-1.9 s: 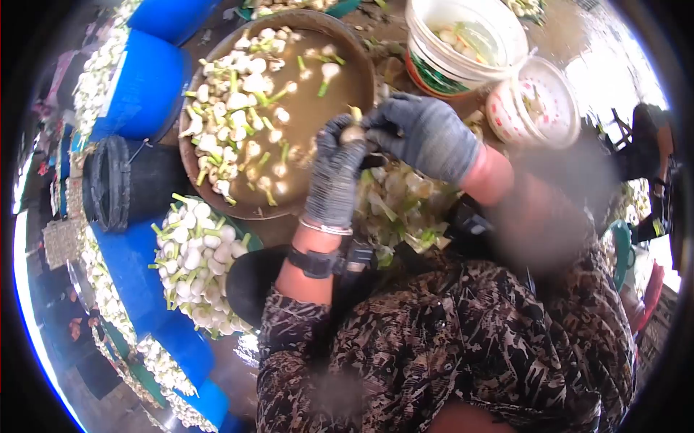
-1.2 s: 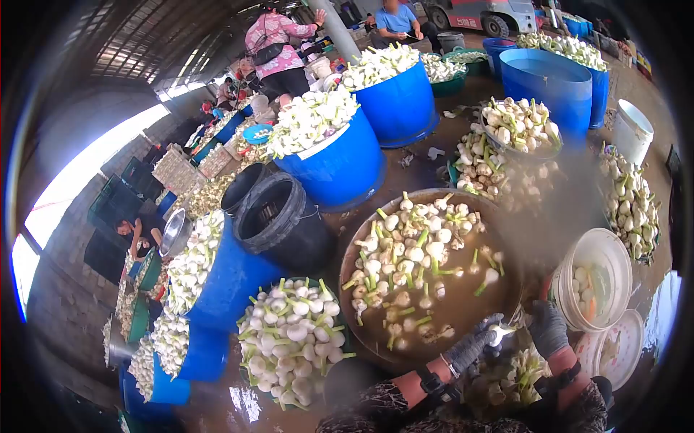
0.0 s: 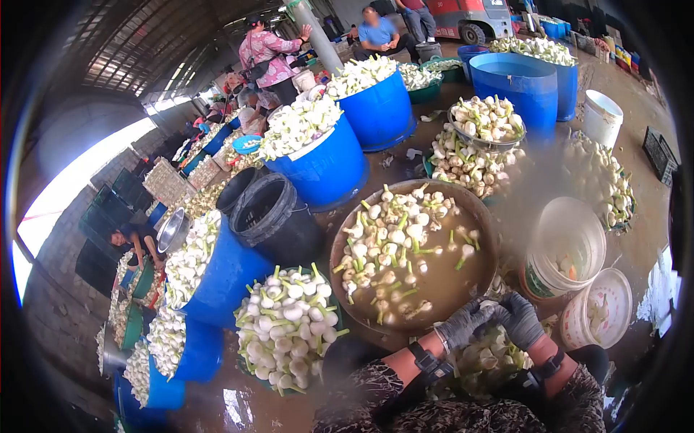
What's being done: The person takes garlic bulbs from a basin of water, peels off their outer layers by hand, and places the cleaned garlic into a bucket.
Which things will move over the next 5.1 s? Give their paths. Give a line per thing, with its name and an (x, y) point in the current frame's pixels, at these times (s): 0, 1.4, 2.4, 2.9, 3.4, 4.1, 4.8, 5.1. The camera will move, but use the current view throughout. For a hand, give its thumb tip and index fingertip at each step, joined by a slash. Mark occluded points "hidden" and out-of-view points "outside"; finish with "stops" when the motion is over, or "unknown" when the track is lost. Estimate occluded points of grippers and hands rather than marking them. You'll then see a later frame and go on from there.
garlic bulb with green stem: hidden hidden (460, 277) (484, 287) (485, 293) (476, 303) (481, 312) (483, 313)
left hand: (494, 310)/(499, 307) (483, 300)/(485, 287) (449, 276)/(467, 279) (484, 294)/(484, 280) (483, 297)/(482, 283) (469, 293)/(486, 285) (485, 327)/(486, 295) (484, 319)/(493, 296)
right hand: (496, 310)/(502, 308) (568, 275)/(564, 279) (476, 290)/(475, 281) (503, 288)/(507, 285) (503, 286)/(506, 287) (493, 307)/(494, 294) (496, 303)/(499, 299) (501, 310)/(503, 306)

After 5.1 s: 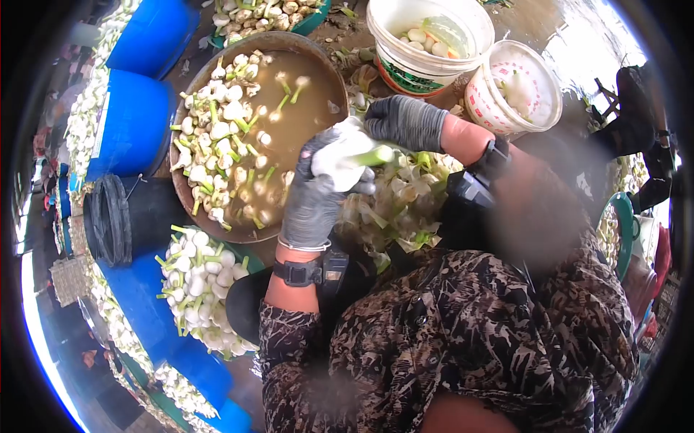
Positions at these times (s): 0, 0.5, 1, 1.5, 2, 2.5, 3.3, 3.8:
garlic bulb with green stem: (342, 158) (365, 135) hidden hidden hidden hidden hidden hidden
left hand: (338, 174)/(337, 130) (349, 140)/(363, 133) (390, 197)/(392, 173) (276, 185)/(283, 169) (209, 143)/(212, 142) (188, 121)/(178, 128) (215, 90)/(208, 89) (261, 105)/(258, 100)
right hand: (371, 137)/(372, 130) (387, 126)/(385, 113) (418, 15)/(434, 0) (273, 124)/(268, 108) (316, 138)/(307, 109) (324, 109)/(326, 104) (325, 108)/(322, 103) (321, 108)/(319, 103)

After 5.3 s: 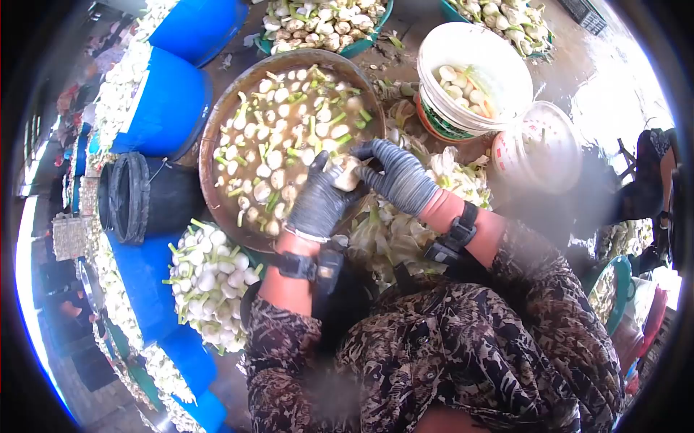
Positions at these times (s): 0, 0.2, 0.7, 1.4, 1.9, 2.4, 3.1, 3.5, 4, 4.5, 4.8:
garlic bulb with green stem: (344, 171) (332, 175) (341, 182) (347, 181) (337, 194) (347, 206) (364, 201) (384, 197) (371, 196) hidden hidden
left hand: (344, 172)/(345, 156) (336, 182)/(328, 164) (343, 188)/(331, 167) (343, 190)/(335, 164) (334, 202)/(336, 173) (352, 214)/(346, 178) (373, 219)/(351, 175) (390, 222)/(378, 180) (383, 198)/(370, 173) (395, 240)/(384, 219) (350, 218)/(337, 196)
right hand: (358, 176)/(356, 155) (355, 180)/(354, 160) (365, 174)/(367, 166) (381, 152)/(381, 155) (362, 187)/(367, 178) (368, 202)/(363, 188) (379, 194)/(375, 179) (399, 174)/(404, 172) (417, 187)/(420, 165) (425, 98)/(421, 106) (341, 151)/(348, 142)

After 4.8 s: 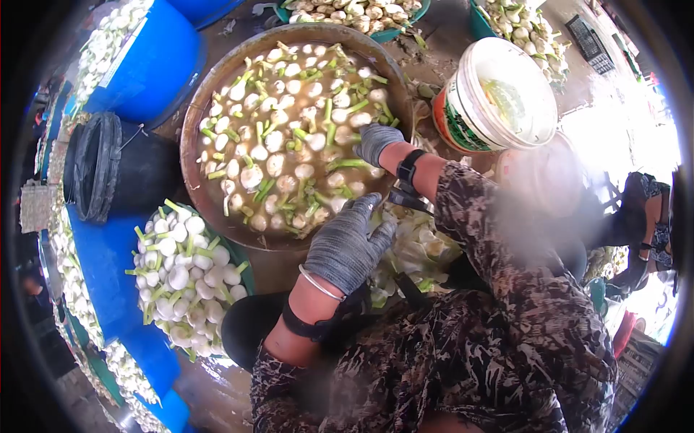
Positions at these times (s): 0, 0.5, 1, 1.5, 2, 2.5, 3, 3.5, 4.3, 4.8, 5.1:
garlic bulb with green stem: (361, 158) (396, 167) (473, 180) (473, 176) (483, 187) (474, 217) (451, 229) (459, 231) (459, 187) hidden hidden
left hand: (389, 225)/(372, 195) (364, 173)/(388, 166) (453, 188)/(431, 160) (451, 185)/(434, 154) (466, 197)/(456, 166) (462, 218)/(455, 182) (451, 247)/(442, 197) (448, 236)/(450, 178) (431, 165)/(453, 171) (400, 199)/(395, 177) (335, 191)/(338, 170)
right hand: (359, 142)/(366, 134) (418, 175)/(414, 155) (485, 174)/(484, 169) (488, 177)/(487, 172) (490, 172)/(491, 170) (481, 212)/(488, 201) (458, 212)/(463, 203) (459, 220)/(458, 210) (450, 248)/(453, 220) (515, 92)/(535, 77) (359, 173)/(364, 156)

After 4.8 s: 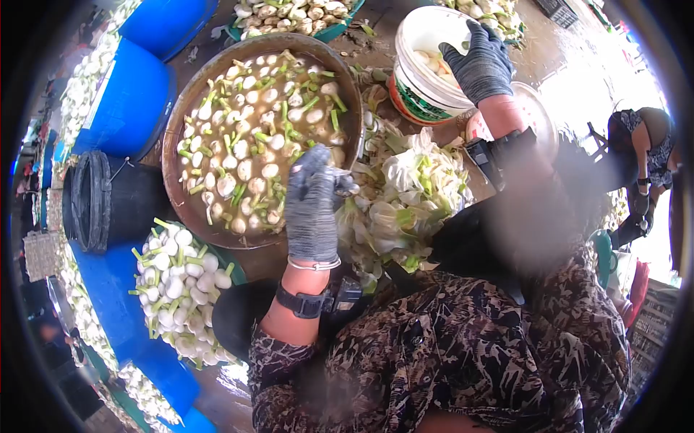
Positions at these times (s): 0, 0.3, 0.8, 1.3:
left hand: (327, 166)/(325, 149) (265, 169)/(269, 153) (288, 164)/(287, 150) (360, 166)/(350, 143)
right hand: (438, 43)/(457, 24) (315, 160)/(318, 145) (311, 169)/(315, 160) (363, 127)/(360, 136)

